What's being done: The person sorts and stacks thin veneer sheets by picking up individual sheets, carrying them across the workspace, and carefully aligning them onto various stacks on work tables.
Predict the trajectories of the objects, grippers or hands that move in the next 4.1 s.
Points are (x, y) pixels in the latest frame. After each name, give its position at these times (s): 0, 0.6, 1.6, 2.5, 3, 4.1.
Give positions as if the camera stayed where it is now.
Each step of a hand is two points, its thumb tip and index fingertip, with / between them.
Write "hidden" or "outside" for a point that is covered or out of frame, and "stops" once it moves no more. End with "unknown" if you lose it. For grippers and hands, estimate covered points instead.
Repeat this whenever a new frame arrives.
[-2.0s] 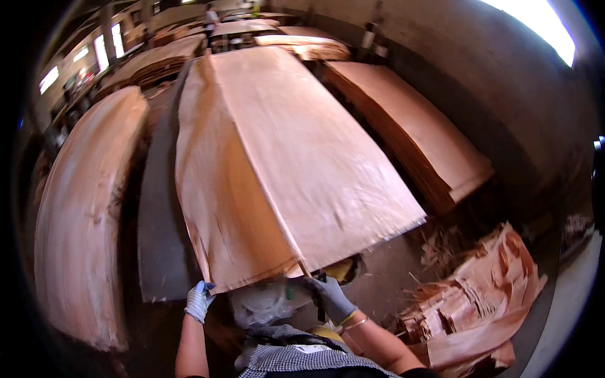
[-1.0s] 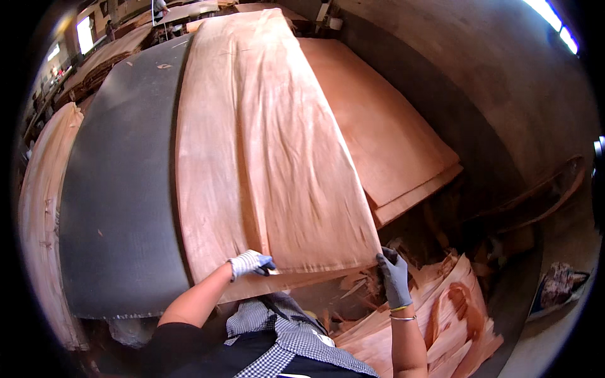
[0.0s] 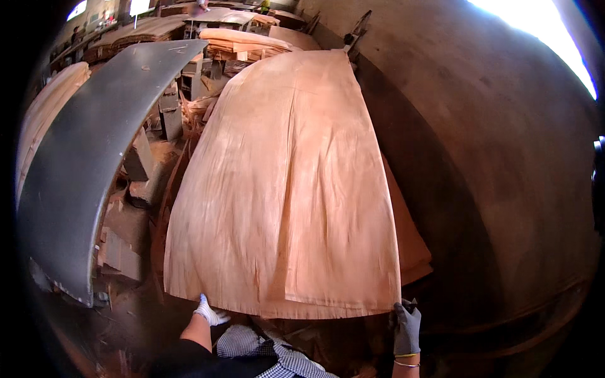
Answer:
large thin veneer sheet: (288, 180) (312, 198) (306, 206) (307, 207) (300, 239) (308, 247)
left hand: (203, 293)/(221, 306) (213, 302)/(221, 297) (245, 302)/(253, 295) (240, 291)/(243, 290) (252, 300)/(257, 305) (246, 302)/(248, 304)
right hand: (399, 304)/(397, 303) (400, 298)/(400, 300) (385, 286)/(386, 286) (387, 278)/(388, 279) (387, 281)/(387, 280) (390, 287)/(391, 281)

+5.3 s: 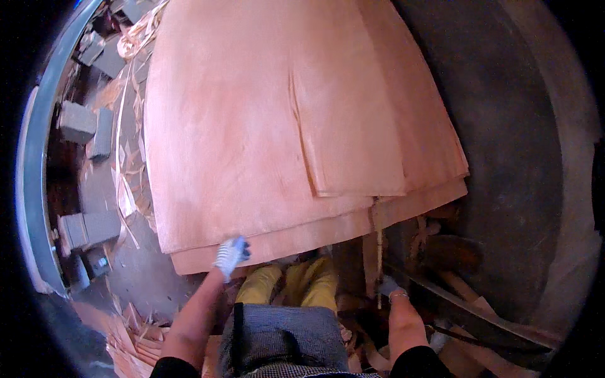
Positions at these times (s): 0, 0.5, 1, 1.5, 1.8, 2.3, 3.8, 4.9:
large thin veneer sheet: (274, 109) (322, 70) (385, 39) (385, 39) (385, 39) (385, 39) (385, 39) (293, 135)
long bamboo stick: (379, 246) (408, 206) (423, 86) (422, 76) (427, 93) (400, 88) (399, 92) (409, 113)
left hand: (242, 235)/(247, 246) (298, 228)/(289, 215) (310, 237)/(302, 235) (282, 282)/(273, 283) (326, 252)/(318, 250) (324, 248)/(317, 246) (292, 240)/(299, 242) (274, 218)/(275, 220)
right hand: (374, 283)/(379, 274) (413, 216)/(413, 215) (451, 239)/(455, 240) (446, 281)/(449, 279) (450, 262)/(455, 258) (425, 258)/(427, 257) (420, 225)/(422, 221) (434, 250)/(434, 254)

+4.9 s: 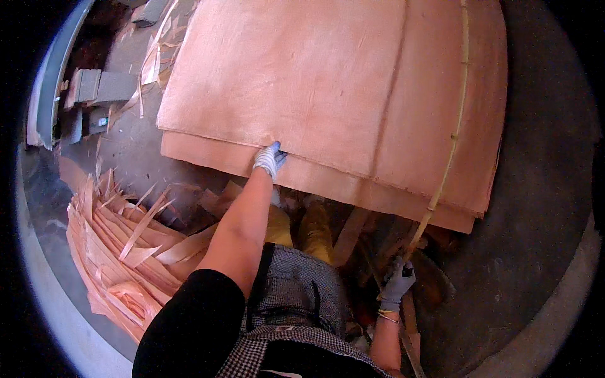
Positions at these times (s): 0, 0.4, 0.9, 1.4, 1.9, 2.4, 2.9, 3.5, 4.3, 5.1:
large thin veneer sheet: (336, 71) (350, 62) (388, 20) (388, 20) (388, 20) (454, 68) (477, 62) (448, 35) (435, 35) outside
long bamboo stick: (458, 123) (452, 132) (457, 62) (482, 66) (474, 86) (474, 86) (474, 86) (404, 192) (427, 213) (511, 124)
left hand: (277, 141)/(277, 144) (279, 136)/(280, 139) (241, 206)/(235, 206) (269, 190)/(268, 193) (230, 213)/(227, 213) (388, 232)/(383, 226) (435, 198)/(430, 191) (383, 123)/(383, 127) (373, 169)/(352, 150) (355, 172)/(346, 166)
right hand: (403, 260)/(400, 264) (392, 263)/(390, 267) (396, 228)/(394, 233) (444, 235)/(439, 232) (453, 221)/(454, 220) (471, 204)/(475, 202) (462, 195)/(459, 196) (395, 210)/(394, 207) (410, 227)/(412, 223) (455, 243)/(454, 242)

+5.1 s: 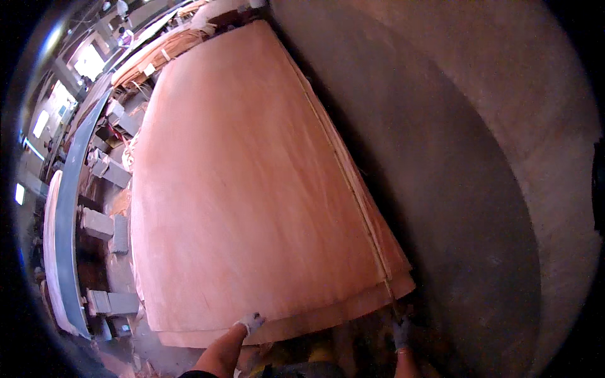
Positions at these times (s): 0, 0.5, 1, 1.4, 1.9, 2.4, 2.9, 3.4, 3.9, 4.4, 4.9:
long bamboo stick: (346, 180) (247, 149) (127, 232) (86, 233) (59, 268) (59, 279) (63, 281) stops
black utility knife: hidden hidden (190, 361) (126, 330) (92, 336) (85, 331) (82, 319) (101, 354) (133, 341) (136, 331) (105, 332)
plastic bottle with green cap: (124, 327) (124, 327) (124, 327) (124, 327) hidden hidden hidden hidden hidden (129, 333) (91, 360)
left hand: (264, 320)/(262, 317) (259, 369)/(257, 368) outside outside (132, 377)/(136, 376) (106, 364)/(109, 363) (109, 368)/(113, 368) (120, 372)/(123, 373) (120, 363)/(122, 363) (120, 364)/(121, 364) (104, 359)/(103, 358)
right hand: (392, 317)/(398, 313) (345, 311)/(351, 307) (163, 327)/(172, 331) (106, 307)/(111, 311) (79, 318)/(83, 320) (77, 322)/(81, 323) (82, 318)/(83, 318) (103, 354)/(105, 353) (130, 335)/(129, 332) (135, 328)/(134, 326) (98, 358)/(99, 358)

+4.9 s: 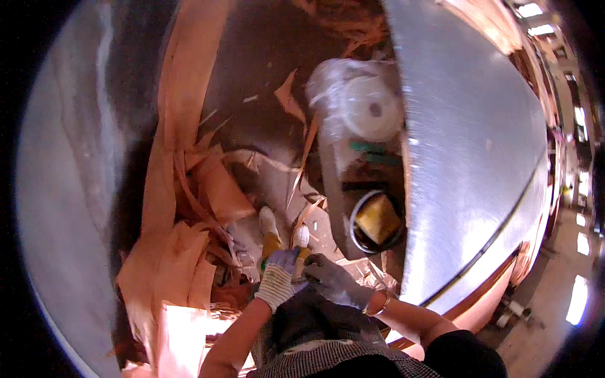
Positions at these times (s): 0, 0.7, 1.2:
black utility knife: (357, 236) (483, 261) (483, 261)
plastic bottle with green cap: (301, 267) (434, 297) hidden
left hand: (305, 280)/(296, 250) (379, 270)/(377, 234) unknown
right hand: (309, 277)/(305, 267) (374, 273)/(403, 233) (314, 358)/(311, 268)

